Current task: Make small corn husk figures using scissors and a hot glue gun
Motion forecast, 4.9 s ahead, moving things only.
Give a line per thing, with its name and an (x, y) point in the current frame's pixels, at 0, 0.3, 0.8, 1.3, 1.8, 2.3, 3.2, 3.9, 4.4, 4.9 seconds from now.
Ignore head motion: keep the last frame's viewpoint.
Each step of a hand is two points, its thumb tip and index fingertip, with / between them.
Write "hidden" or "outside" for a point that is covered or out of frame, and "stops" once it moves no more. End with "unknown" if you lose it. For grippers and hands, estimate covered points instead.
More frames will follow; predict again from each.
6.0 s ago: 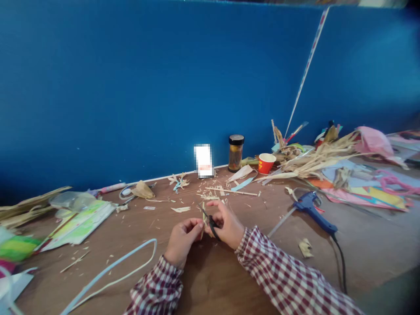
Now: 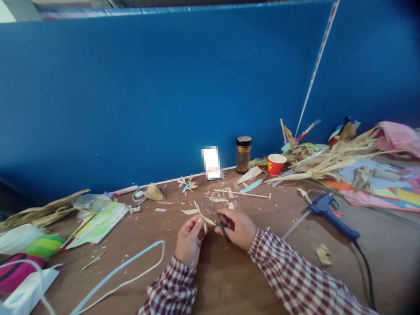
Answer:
black-handled scissors: (222, 227) (224, 216) (223, 217) (230, 206) (226, 215) (224, 217) (220, 233) stops
small corn husk figure: (203, 218) (213, 222) (217, 224) (207, 219) (203, 218) (201, 218) (208, 223) (218, 233) (220, 222) (213, 224)
left hand: (204, 219)/(204, 221) (213, 223)/(215, 225) (218, 226)/(220, 230) (208, 221)/(207, 221) (204, 220)/(203, 216) (202, 220)/(201, 218) (208, 223)/(209, 223) (218, 230)/(221, 232) (210, 222)/(210, 216) (211, 223)/(214, 228)
right hand: (217, 231)/(216, 216) (217, 222)/(216, 208) (219, 225)/(215, 213) (234, 218)/(234, 204) (231, 227)/(227, 208) (232, 222)/(225, 215) (221, 223)/(221, 219) (217, 224)/(215, 227) (224, 211)/(222, 213) (219, 229)/(210, 229)

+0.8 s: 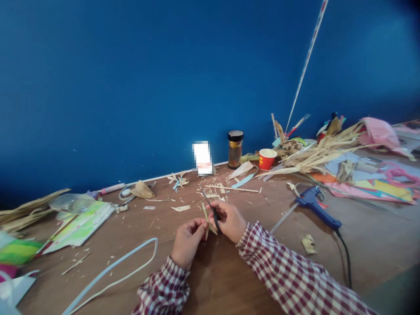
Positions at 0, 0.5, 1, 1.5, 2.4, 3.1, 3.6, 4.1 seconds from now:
black-handled scissors: (214, 213) (222, 202) (217, 211) (215, 212) (211, 228) stops
small corn husk figure: (207, 220) (197, 216) (193, 215) (191, 215) (198, 220) (208, 229) (211, 218) (203, 220)
left hand: (208, 222)/(210, 226) (198, 218)/(197, 218) (193, 217)/(193, 213) (192, 217)/(191, 215) (198, 220)/(199, 219) (208, 226)/(211, 227) (199, 218)/(201, 212) (201, 220)/(204, 224)
right hand: (209, 221)/(206, 209) (225, 213)/(226, 199) (221, 222)/(218, 203) (223, 217)/(216, 211) (211, 218)/(211, 215) (207, 220)/(205, 223) (214, 207)/(212, 209) (209, 225)/(200, 226)

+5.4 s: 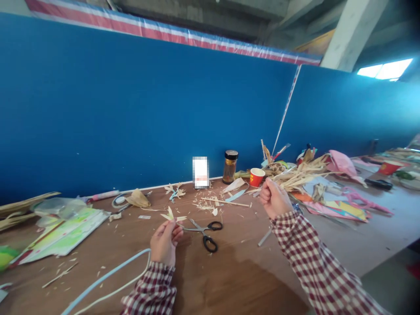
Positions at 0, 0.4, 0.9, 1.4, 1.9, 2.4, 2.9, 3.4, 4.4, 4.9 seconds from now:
small corn husk figure: (171, 218) (154, 218) (157, 218) (173, 217) (194, 223) (201, 226) stops
small corn husk petal: (182, 218) (182, 218) (177, 220) (184, 208) (209, 214) (204, 218) (204, 219) (204, 219) hidden hidden
left hand: (176, 220)/(176, 220) (161, 219)/(160, 220) (162, 219)/(162, 218) (176, 218)/(176, 217) (196, 225)/(196, 223) (202, 227)/(202, 227) stops
right hand: (267, 177)/(266, 188) (194, 218)/(193, 217) (182, 220)/(182, 221) (188, 212)/(187, 212) (208, 216)/(209, 217) (203, 224)/(205, 224) (202, 224)/(205, 225) (202, 225)/(204, 226) (203, 224)/(208, 226) (202, 227)/(203, 226)

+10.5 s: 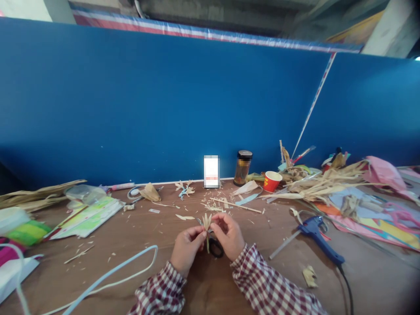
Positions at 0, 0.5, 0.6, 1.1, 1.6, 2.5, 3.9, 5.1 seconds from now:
right hand: (213, 224)/(212, 220) (210, 229)/(208, 229) (208, 230)/(207, 230) (206, 235)/(203, 234) (208, 237)/(200, 229) (214, 224)/(212, 220) (213, 229)/(208, 224) (209, 234)/(203, 226)

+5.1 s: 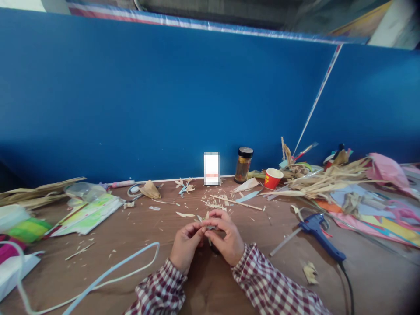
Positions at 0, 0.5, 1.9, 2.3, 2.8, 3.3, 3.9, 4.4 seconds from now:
right hand: (209, 232)/(204, 224) (206, 234)/(208, 229) stops

